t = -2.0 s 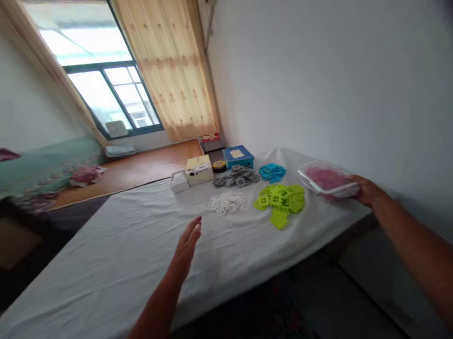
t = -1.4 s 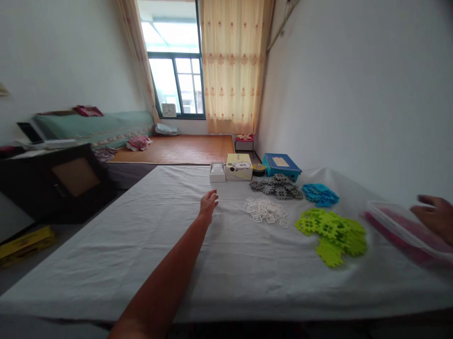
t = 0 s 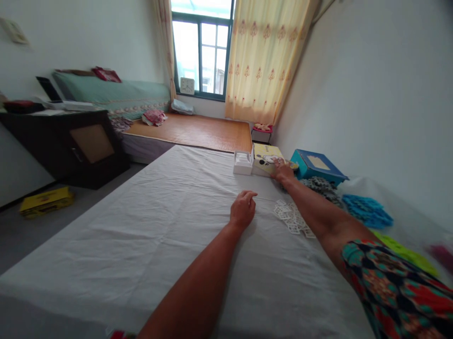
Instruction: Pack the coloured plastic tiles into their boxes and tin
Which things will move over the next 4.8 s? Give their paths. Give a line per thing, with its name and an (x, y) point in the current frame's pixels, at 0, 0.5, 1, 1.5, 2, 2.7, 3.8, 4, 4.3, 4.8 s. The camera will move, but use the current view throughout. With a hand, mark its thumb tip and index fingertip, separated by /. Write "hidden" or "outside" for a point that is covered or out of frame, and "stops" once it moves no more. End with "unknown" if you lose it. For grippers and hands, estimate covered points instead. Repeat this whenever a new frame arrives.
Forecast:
yellow cartoon box lid: (268, 158) (281, 157) (285, 185) (333, 180) (241, 214) (212, 200) stops
white cardboard box with brown inside: hidden (266, 169) (265, 207) (247, 176) (277, 165) (309, 280) (310, 273) stops
bunch of lime green tiles: (404, 263) (404, 263) (404, 263) (404, 263) (404, 263) (404, 263) (376, 237) (388, 231) (345, 214) (282, 257)
left hand: (251, 201)/(259, 195) (245, 193)/(250, 188) (250, 191)/(248, 192) (217, 179)/(217, 172) (228, 167)/(227, 155) (266, 259)/(256, 230) (266, 206)/(266, 195) (265, 208)/(266, 198) (267, 211)/(270, 200) (270, 213)/(273, 203)
right hand: (271, 175)/(274, 159) (284, 174)/(293, 157) (302, 220)/(310, 193) (344, 219)/(358, 207) (254, 224)/(245, 230) (406, 275)/(401, 242) (386, 250)/(380, 228) (393, 242)/(391, 224) (360, 245)/(350, 211) (359, 240)/(353, 214)

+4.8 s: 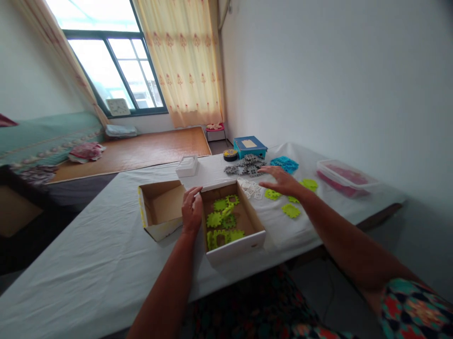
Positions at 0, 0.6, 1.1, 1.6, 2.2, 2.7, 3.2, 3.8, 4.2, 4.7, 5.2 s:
bunch of lime green tiles: hidden (290, 189) (293, 188) (260, 177) (228, 220) (228, 220) (228, 220) hidden hidden hidden hidden
bunch of lime green tiles: hidden hidden hidden hidden (277, 190) (274, 192) (279, 189) (228, 202) (229, 213) hidden hidden
bunch of lime green tiles: hidden hidden hidden hidden hidden hidden hidden (303, 203) (303, 203) (292, 203) (290, 181)
right hand: (262, 188)/(259, 173) (292, 198)/(283, 183) (300, 193)/(291, 185) (257, 190)/(252, 178) (239, 217)/(230, 195) (273, 203)/(268, 187) (280, 196)/(273, 186) (233, 211)/(222, 189) (282, 179)/(278, 172) (282, 209)/(283, 190) (283, 183)/(280, 177)

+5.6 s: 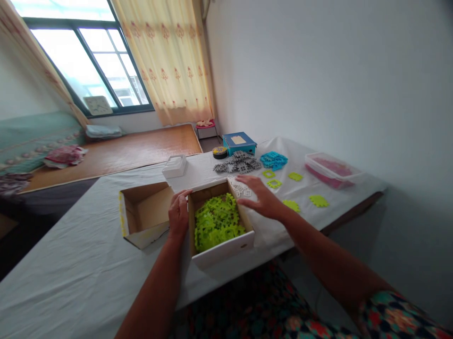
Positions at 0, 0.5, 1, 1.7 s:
bunch of lime green tiles: (319, 202) (317, 194) (294, 173) (220, 216)
right hand: (242, 204)/(238, 183) (306, 200)/(305, 191) (289, 177)/(290, 170) (235, 190)/(230, 172)

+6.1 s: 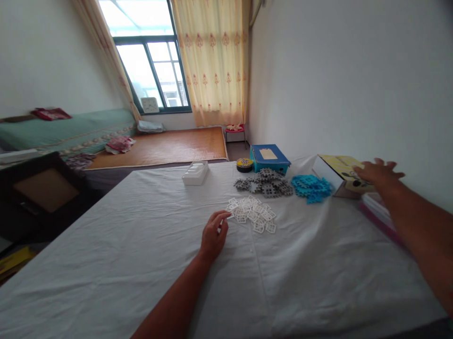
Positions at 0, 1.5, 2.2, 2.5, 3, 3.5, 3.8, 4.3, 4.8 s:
yellow cartoon box lid: (345, 173) (356, 175) stops
small white box: (195, 175) (223, 271) (247, 280) (241, 261) stops
white plastic insert tray: (195, 169) (216, 267) (244, 275) (202, 214) (205, 223) stops
bunch of blue tiles: (311, 187) (311, 187) (311, 187) (311, 187) (305, 187) (306, 189) (307, 190) (248, 217) (239, 260)
left hand: (228, 220)/(234, 216) (212, 238)/(222, 233) (233, 270)/(249, 247) (192, 223)/(198, 199) (197, 222)/(207, 211) (195, 214)/(203, 209) (191, 217)/(200, 214) (194, 218)/(203, 215) (194, 218)/(203, 217)
right hand: (349, 162)/(353, 161) (251, 269)/(253, 271) (277, 281)/(271, 254) (297, 221)/(293, 208) (296, 182)/(302, 170) unknown

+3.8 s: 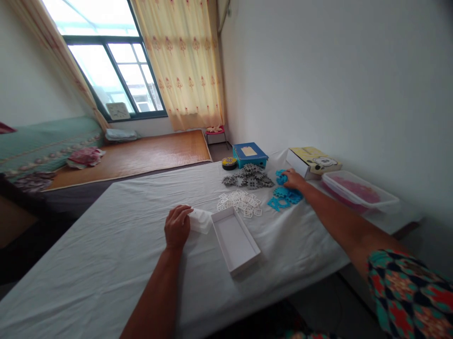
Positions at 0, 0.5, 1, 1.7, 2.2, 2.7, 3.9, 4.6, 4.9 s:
bunch of blue tiles: (282, 178) (237, 206) (234, 242) (234, 242) (234, 242) (234, 242) hidden hidden hidden
bunch of blue tiles: (285, 198) (285, 198) (285, 198) (283, 193) (285, 194) (287, 192) (232, 231) (237, 239) (237, 239)
bunch of blue tiles: hidden hidden hidden hidden hidden hidden (288, 190) (296, 186) (295, 187)
right hand: (285, 185)/(282, 175) (238, 212)/(233, 197) (246, 212)/(240, 197) (280, 201)/(277, 189) (282, 200)/(278, 189) (288, 197)/(284, 190) (235, 244)/(223, 243) (291, 187)/(293, 178) (294, 194)/(290, 182)

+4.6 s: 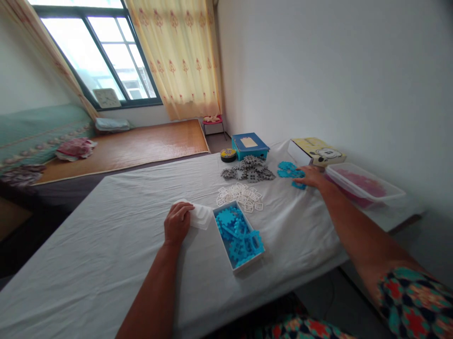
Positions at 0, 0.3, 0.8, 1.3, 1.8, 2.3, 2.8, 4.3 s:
bunch of blue tiles: (299, 179) (297, 180) (295, 180) (279, 181) (230, 232) (225, 249) (227, 248) (228, 243)
right hand: (293, 180)/(295, 171) (295, 187)/(291, 174) (297, 189)/(291, 178) (278, 193)/(271, 180) (245, 236)/(232, 217) (239, 232)/(234, 229) (229, 238)/(226, 238) (224, 272)/(213, 257)

